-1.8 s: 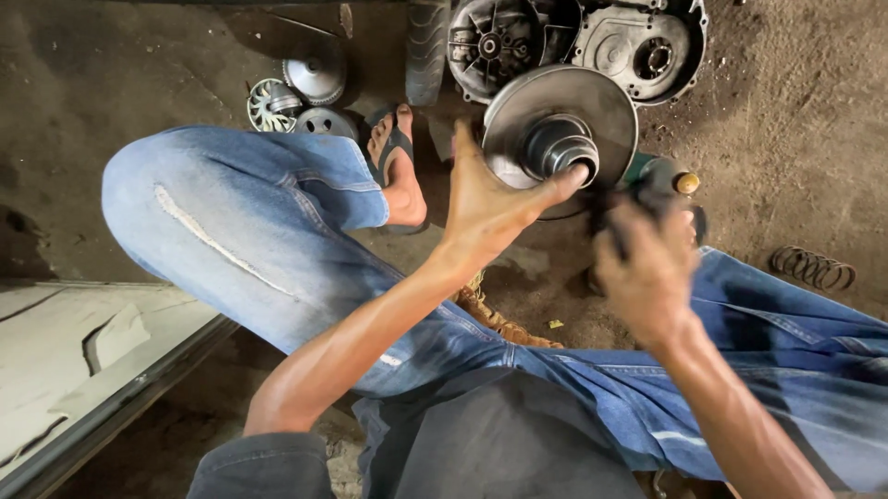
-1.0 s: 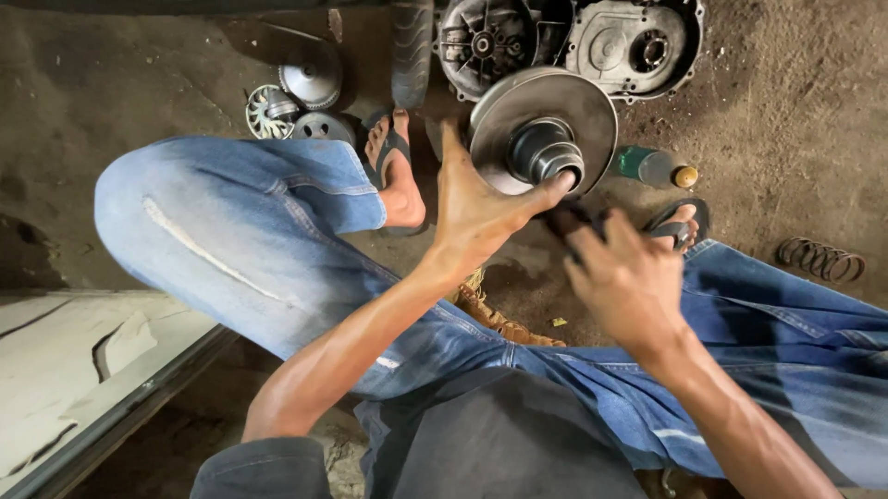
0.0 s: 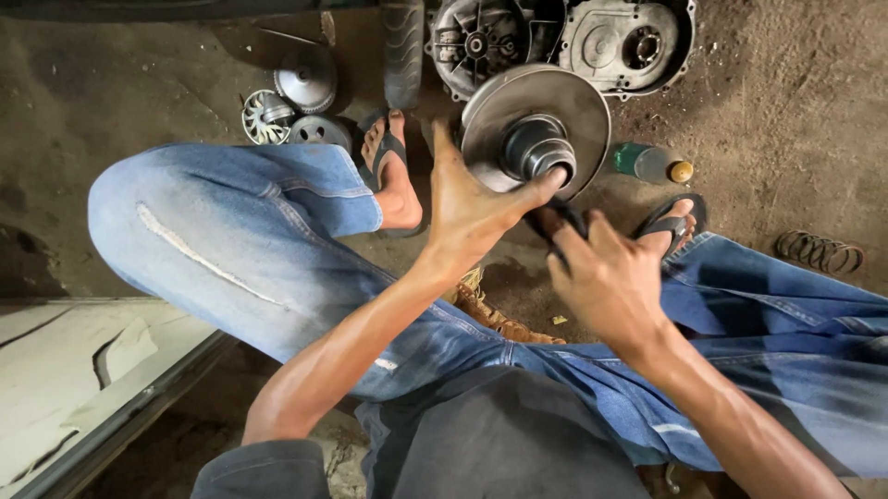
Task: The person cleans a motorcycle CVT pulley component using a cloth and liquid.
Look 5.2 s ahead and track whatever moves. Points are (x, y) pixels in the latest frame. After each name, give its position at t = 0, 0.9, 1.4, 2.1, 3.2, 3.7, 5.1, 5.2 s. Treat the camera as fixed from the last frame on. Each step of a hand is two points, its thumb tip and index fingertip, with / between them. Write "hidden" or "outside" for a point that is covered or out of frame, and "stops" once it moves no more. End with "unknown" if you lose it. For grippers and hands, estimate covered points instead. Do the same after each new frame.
round metal CVT pulley: (536, 139) (549, 144) (551, 137) (548, 135) (554, 152) (553, 142) (540, 130) (536, 130)
dark cleaning cloth: (563, 223) (619, 204) (587, 233) (618, 208) (560, 227) (599, 224) (566, 220) (575, 215)
left hand: (560, 175)/(478, 111) (571, 180)/(502, 115) (569, 175)/(472, 109) (568, 174)/(470, 110) (577, 183)/(507, 121) (573, 175)/(491, 116) (558, 167)/(464, 103) (559, 169)/(478, 105)
right hand: (558, 247)/(559, 216) (593, 231)/(604, 216) (577, 244)/(570, 233) (586, 240)/(585, 221) (553, 253)/(549, 240) (575, 245)/(573, 231) (556, 251)/(554, 221) (572, 243)/(573, 218)

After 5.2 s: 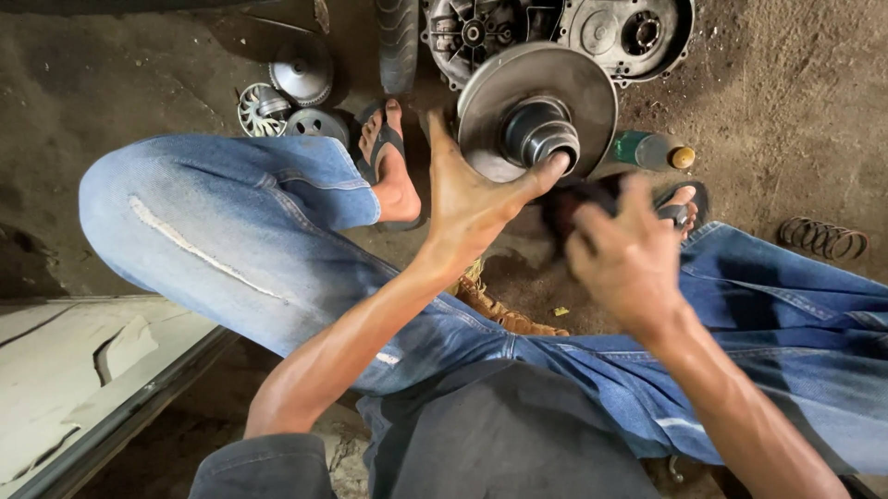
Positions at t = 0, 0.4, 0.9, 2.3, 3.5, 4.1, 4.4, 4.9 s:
dark cleaning cloth: (577, 208) (610, 197) (552, 219) (591, 203) (601, 194) (587, 205) (675, 181) (617, 213)
left hand: (561, 161)/(478, 96) (560, 161)/(484, 97) (561, 162)/(466, 91) (569, 169)/(475, 101) (564, 166)/(489, 102) (556, 160)/(496, 100) (551, 155)/(479, 86) (553, 160)/(480, 84)
right hand: (574, 237)/(575, 211) (582, 230)/(582, 207) (550, 256)/(561, 254) (561, 246)/(571, 232) (573, 233)/(577, 211) (561, 250)/(563, 219) (637, 194)/(677, 158) (602, 208)/(631, 170)

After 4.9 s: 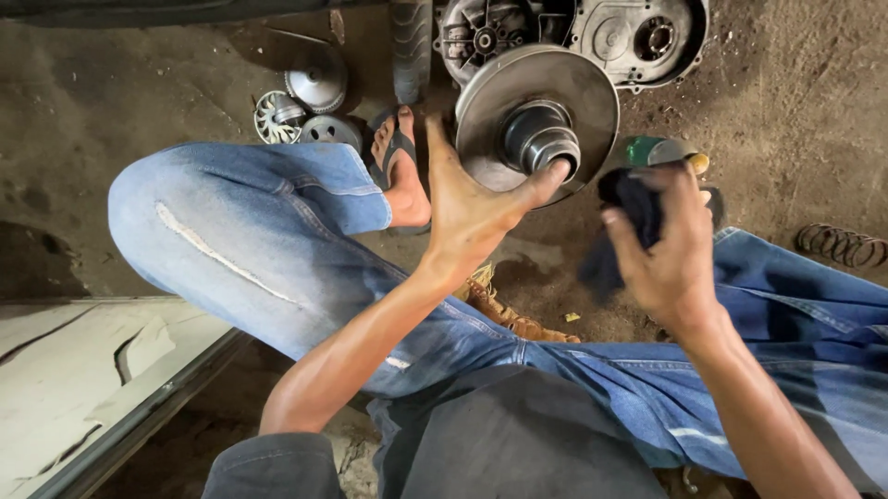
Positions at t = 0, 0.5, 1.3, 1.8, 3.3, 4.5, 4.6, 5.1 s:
round metal CVT pulley: (537, 125) (536, 133) (548, 127) (544, 134) (564, 139) (569, 132) (571, 134) (562, 139)
dark cleaning cloth: (627, 219) (601, 210) (583, 206) (568, 213) (653, 167) (621, 195) (633, 183) (581, 237)
left hand: (560, 167)/(488, 94) (568, 177)/(467, 115) (574, 165)/(488, 99) (567, 167)/(481, 104) (547, 152)/(513, 110) (570, 153)/(530, 104) (574, 157)/(528, 110) (568, 163)/(513, 113)
right hand: (611, 214)/(641, 176) (583, 243)/(574, 191) (581, 242)/(581, 185) (563, 254)/(558, 195) (591, 192)/(609, 151) (594, 208)/(608, 176) (598, 207)/(615, 166) (569, 236)/(572, 204)

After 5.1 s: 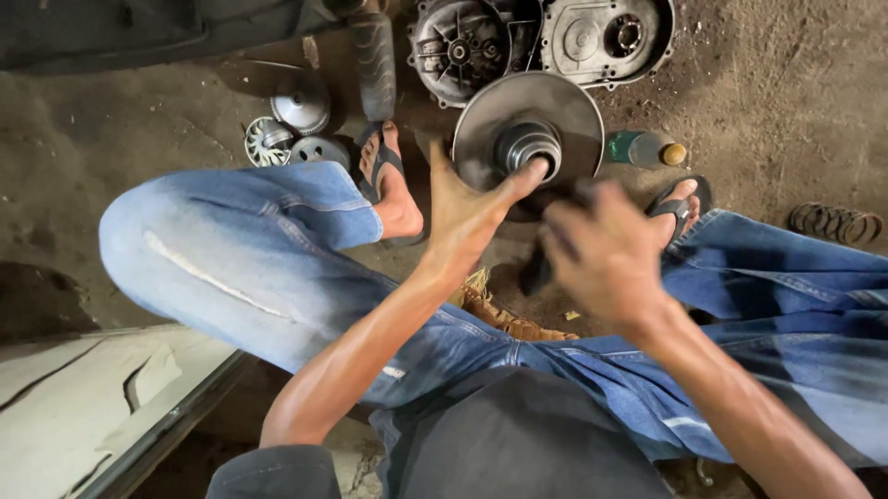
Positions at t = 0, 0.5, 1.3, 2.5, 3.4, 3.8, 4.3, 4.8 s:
round metal CVT pulley: (529, 143) (525, 140) (516, 145) stops
dark cleaning cloth: (558, 236) (562, 222) (570, 205) (516, 237) (551, 220) (549, 217) (585, 185) (546, 212)
left hand: (534, 166)/(482, 122) (544, 176)/(454, 124) (543, 176)/(470, 116) (533, 172)/(440, 128) (528, 169)/(435, 119) (529, 169)/(453, 125) (537, 175)/(469, 129) (533, 174)/(466, 128)
right hand: (547, 235)/(546, 205) (537, 250)/(537, 200) (557, 241)/(559, 194) (521, 256)/(511, 210) (547, 240)/(550, 202) (562, 237)/(545, 209) (582, 229)/(571, 200) (555, 257)/(552, 244)

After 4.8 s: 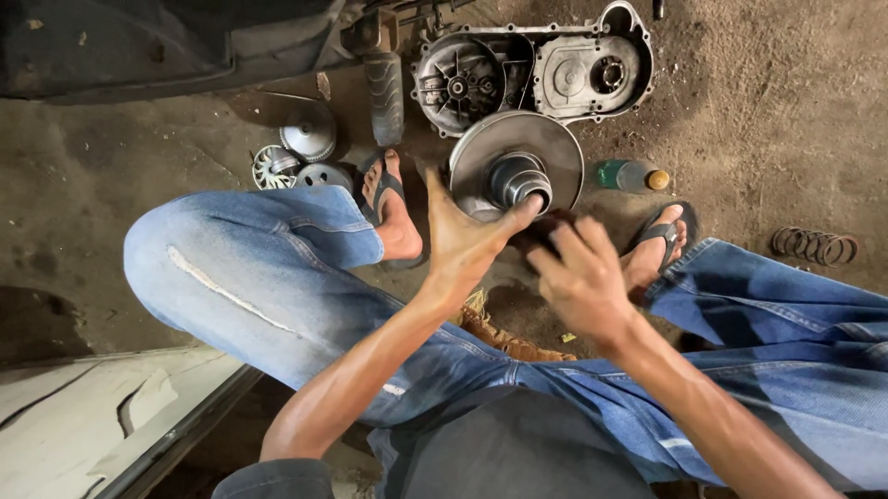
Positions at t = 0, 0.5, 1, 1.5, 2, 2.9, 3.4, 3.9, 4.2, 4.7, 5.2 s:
dark cleaning cloth: (544, 233) (565, 220) (533, 240) (572, 222) (532, 240) (582, 196) (532, 244) (552, 235) (539, 246) (551, 245) (572, 227)
left hand: (534, 197)/(470, 153) (528, 196)/(467, 148) (529, 195)/(448, 150) (531, 193)/(473, 144) (530, 193)/(467, 146) (534, 195)/(465, 148) (534, 193)/(461, 149) (537, 194)/(439, 149) (541, 195)/(470, 145) (534, 197)/(452, 152) (538, 196)/(473, 148)
right hand: (552, 276)/(550, 263) (561, 263)/(555, 247) (545, 281)/(531, 263) (569, 254)/(564, 244) (532, 278)/(529, 267) (578, 240)/(566, 215) (535, 265)/(539, 235) (563, 247)/(570, 216) (538, 268)/(525, 243) (560, 266)/(548, 235) (573, 252)/(565, 222)

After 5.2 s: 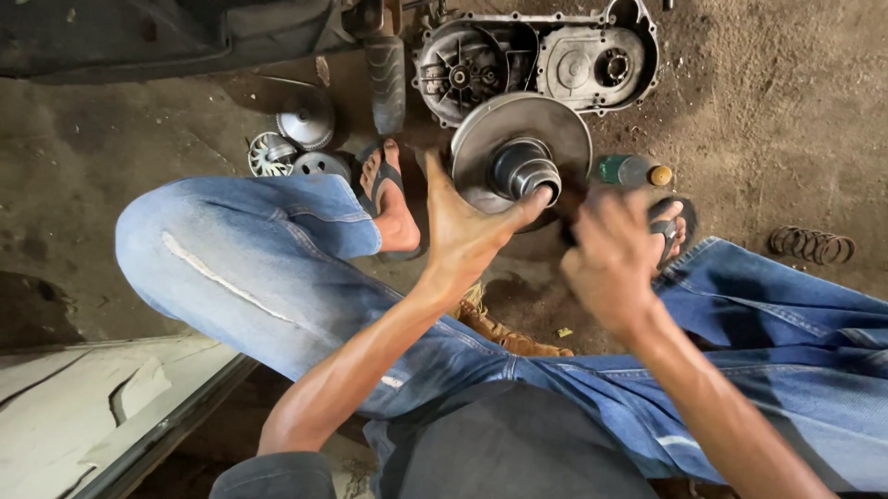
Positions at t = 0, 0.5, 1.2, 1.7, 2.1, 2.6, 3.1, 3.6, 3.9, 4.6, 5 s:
round metal CVT pulley: (522, 161) (519, 169) (532, 195) (554, 199) (517, 210) (511, 197) (509, 191) (517, 188) (520, 190) (519, 188) (525, 194)
dark cleaning cloth: (576, 222) (552, 238) (625, 213) (591, 274) (558, 288) (604, 224) (587, 222) (559, 247) (564, 246) (526, 259) (534, 248)
left hand: (543, 189)/(477, 138) (538, 197)/(476, 138) (543, 219)/(503, 151) (441, 177)/(488, 137) (420, 164)/(536, 130) (421, 161)/(510, 137) (419, 162)/(508, 131) (434, 165)/(508, 139) (438, 173)/(505, 144) (440, 172)/(506, 146) (448, 177)/(515, 155)
right hand: (575, 247)/(569, 216) (566, 266)/(563, 240) (652, 170)/(644, 144) (622, 182)/(609, 164) (598, 207)/(590, 180) (593, 224)/(605, 186) (585, 257)/(576, 221) (556, 271)/(542, 231) (567, 263)/(545, 224) (535, 262)/(505, 226) (528, 267)/(499, 230)

